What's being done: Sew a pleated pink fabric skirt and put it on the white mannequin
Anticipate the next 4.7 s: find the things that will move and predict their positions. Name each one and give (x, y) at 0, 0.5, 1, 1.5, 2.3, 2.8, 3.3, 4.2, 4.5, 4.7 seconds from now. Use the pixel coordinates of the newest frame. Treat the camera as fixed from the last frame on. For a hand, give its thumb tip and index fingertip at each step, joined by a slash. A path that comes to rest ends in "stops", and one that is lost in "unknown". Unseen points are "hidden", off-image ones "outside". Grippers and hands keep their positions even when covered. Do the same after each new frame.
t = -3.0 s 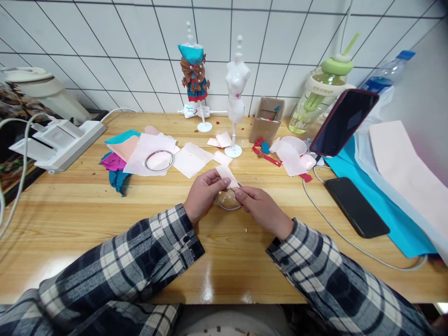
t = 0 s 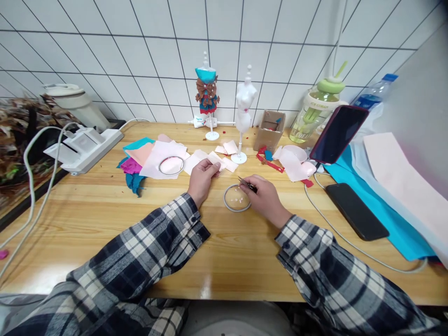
pale pink fabric strip: (216, 161) (227, 170) (239, 179) (232, 173) (234, 176) (234, 176) (227, 172) (233, 177) stops
small black thread snips: (248, 185) (261, 186) (258, 188) (247, 187) (243, 191) stops
left hand: (221, 164)/(219, 164) (232, 173)/(230, 171) (246, 186)/(242, 183) (238, 177)/(234, 176) (242, 180)/(239, 179) (242, 180)/(239, 179) (235, 177)/(231, 175) (241, 183)/(239, 180) stops
right hand: (240, 186)/(239, 187) (250, 185)/(246, 183) (246, 190)/(248, 194) (251, 187)/(246, 193) (243, 195)/(240, 198) (243, 195)/(240, 198) (247, 191)/(243, 197) (246, 192)/(244, 201) stops

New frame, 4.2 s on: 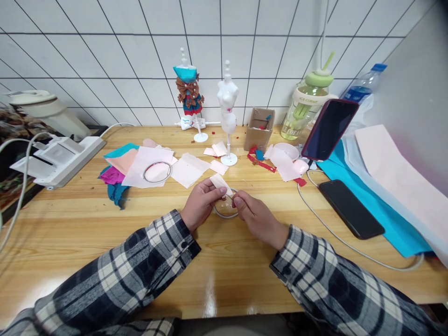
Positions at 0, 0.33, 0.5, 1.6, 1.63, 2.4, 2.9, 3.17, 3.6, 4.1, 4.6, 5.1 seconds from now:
pale pink fabric strip: (221, 184) (221, 183) (221, 184) (228, 192) (229, 192) (239, 190) (241, 185) (244, 183) (231, 192) (225, 187) (215, 182) (216, 185)
small black thread snips: (233, 197) (233, 197) (233, 197) (250, 195) (251, 194) (256, 188) (259, 185) (262, 183) (249, 191) (249, 191) (246, 184) (229, 200)
left hand: (229, 190)/(227, 186) (228, 190)/(227, 187) (228, 190)/(227, 187) (235, 198)/(230, 195) (237, 200)/(231, 197) (147, 197)/(144, 196) (188, 202)/(189, 200) (228, 196)/(229, 196) (236, 201)/(231, 198) (231, 194)/(228, 195) (226, 187)/(223, 188) (223, 187)/(221, 191)
right hand: (235, 198)/(234, 208) (235, 198)/(236, 208) (234, 199)/(236, 209) (234, 199)/(236, 191) (233, 201)/(235, 192) (242, 193)/(245, 195) (245, 188)/(247, 190) (247, 186)/(249, 187) (234, 197)/(237, 197) (233, 198)/(235, 193) (244, 189)/(238, 191) (229, 206)/(226, 210)

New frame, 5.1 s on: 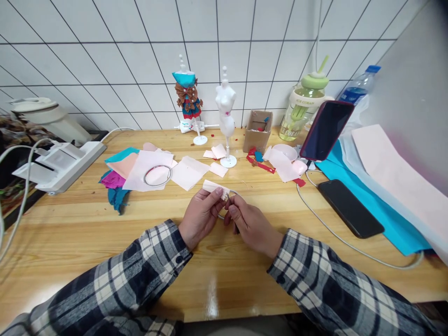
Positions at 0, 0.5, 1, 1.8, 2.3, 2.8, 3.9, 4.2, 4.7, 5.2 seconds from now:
small black thread snips: (229, 202) (230, 203) (229, 204) (232, 200) (231, 203) (230, 203) (232, 202) (232, 201) (236, 217) (233, 207)
left hand: (223, 189)/(221, 193) (225, 191)/(225, 196) (225, 191)/(224, 194) (221, 189)/(219, 190) (226, 194)/(223, 194) (226, 196)/(225, 194) (230, 196)/(227, 194) (227, 192)/(224, 192) stops
right hand: (229, 208)/(227, 212) (229, 208)/(227, 213) (229, 208)/(229, 216) (235, 203)/(236, 213) (234, 202)/(237, 217) (232, 202)/(237, 217) (232, 202)/(240, 215) (233, 201)/(240, 214) (230, 207)/(230, 212) (232, 205)/(229, 212)

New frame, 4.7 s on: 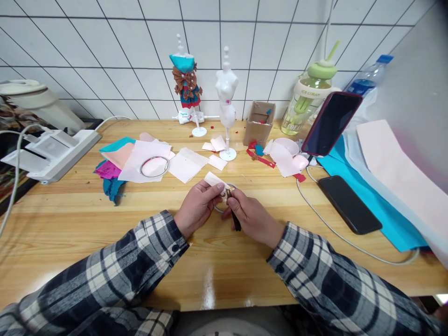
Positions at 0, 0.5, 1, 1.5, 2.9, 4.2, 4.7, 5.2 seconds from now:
small black thread snips: (233, 211) (230, 200) (230, 201) (230, 201) (233, 194) (232, 199) stops
left hand: (225, 185)/(225, 188) (225, 185)/(225, 189) (223, 184)/(222, 186) (225, 186)/(226, 189) (223, 188)/(222, 186) (230, 196)/(230, 192) stops
right hand: (228, 200)/(228, 205) (230, 198)/(226, 205) (224, 203)/(226, 206) (225, 202)/(224, 204) (235, 192)/(238, 205) (231, 197)/(240, 210) stops

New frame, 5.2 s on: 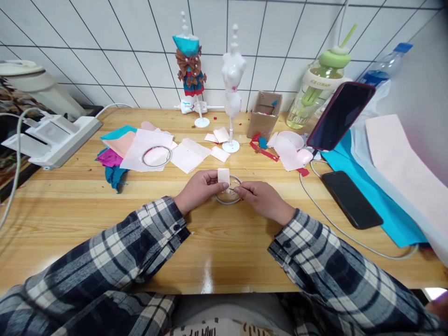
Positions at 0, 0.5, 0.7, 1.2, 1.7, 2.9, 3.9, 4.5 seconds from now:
pale pink fabric strip: (223, 176) (222, 173) (224, 175) (220, 171) (187, 149) (195, 151) (227, 180) (226, 182)
small black thread snips: (234, 189) (248, 183) (245, 184) (245, 183) (243, 188) (243, 179) (247, 178) (247, 182)
left hand: (233, 186)/(234, 182) (232, 183)/(232, 179) (233, 184)/(234, 179) (229, 178)/(230, 173) (196, 151)/(194, 151) (204, 157)/(202, 155) (234, 189)/(225, 168) (222, 181)/(226, 175)
right hand: (234, 188)/(243, 201) (233, 187)/(237, 188) (231, 191)/(233, 189) (239, 186)/(233, 184) (234, 191)/(230, 186) (237, 183)/(233, 181) (232, 184)/(231, 183) (236, 181)/(233, 185)

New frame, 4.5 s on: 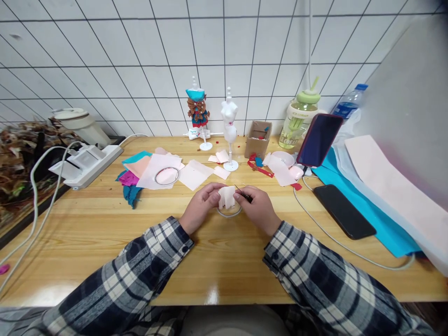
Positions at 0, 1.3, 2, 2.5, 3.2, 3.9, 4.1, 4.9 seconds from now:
pale pink fabric strip: (227, 196) (225, 192) (230, 188) (231, 179) (231, 177) (232, 177) (237, 173) (285, 170)
small black thread snips: (245, 195) (250, 185) (254, 183) (261, 179) (270, 172) (272, 171) (279, 167) (307, 169)
left hand: (223, 194)/(227, 190) (215, 188)/(219, 188) (224, 191)/(219, 191) (209, 181)/(210, 180) (204, 177)/(205, 176) (205, 178)/(204, 176) (205, 178)/(204, 177) (207, 186)/(208, 181)
right hand: (235, 195)/(233, 198) (240, 189)/(239, 178) (245, 184)/(243, 184) unknown

